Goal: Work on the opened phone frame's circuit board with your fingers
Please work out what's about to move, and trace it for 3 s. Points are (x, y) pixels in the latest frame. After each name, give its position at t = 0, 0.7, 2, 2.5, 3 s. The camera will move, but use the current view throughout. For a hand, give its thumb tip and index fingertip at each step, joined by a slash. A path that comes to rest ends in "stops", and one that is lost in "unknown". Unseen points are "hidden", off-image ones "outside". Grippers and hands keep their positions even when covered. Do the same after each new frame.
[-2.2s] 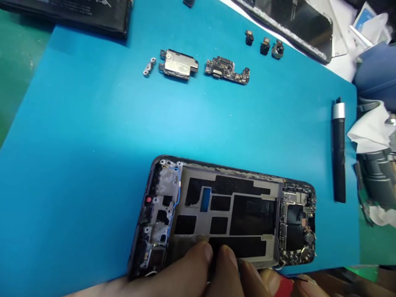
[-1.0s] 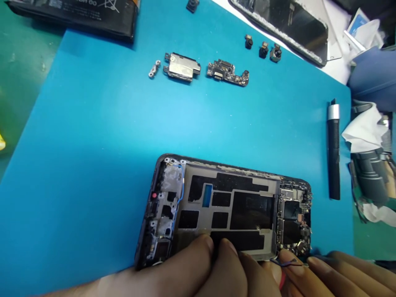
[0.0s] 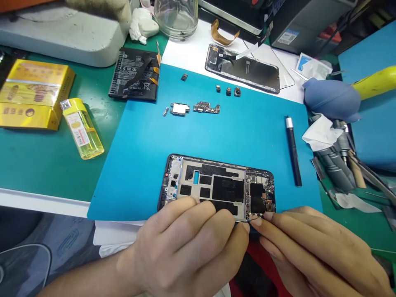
opened phone frame with circuit board: (218, 188) (218, 187) (235, 139) (243, 137) (238, 138)
left hand: (223, 223)/(241, 227) (218, 227)/(242, 229) (252, 166)/(250, 163) (263, 174)/(255, 161) (258, 179)/(251, 163)
right hand: (267, 221)/(263, 221) (258, 219)/(247, 220) (263, 161)/(262, 157) (292, 155)/(270, 156) (287, 168)/(271, 156)

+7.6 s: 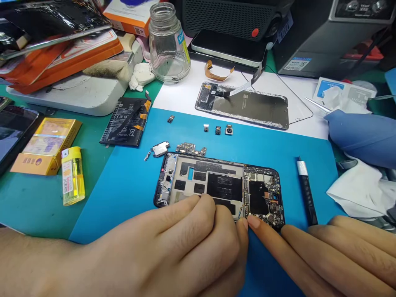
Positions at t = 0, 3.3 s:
left hand: (221, 254)/(240, 235) (215, 261)/(237, 230)
right hand: (246, 262)/(236, 219) (261, 232)/(246, 212)

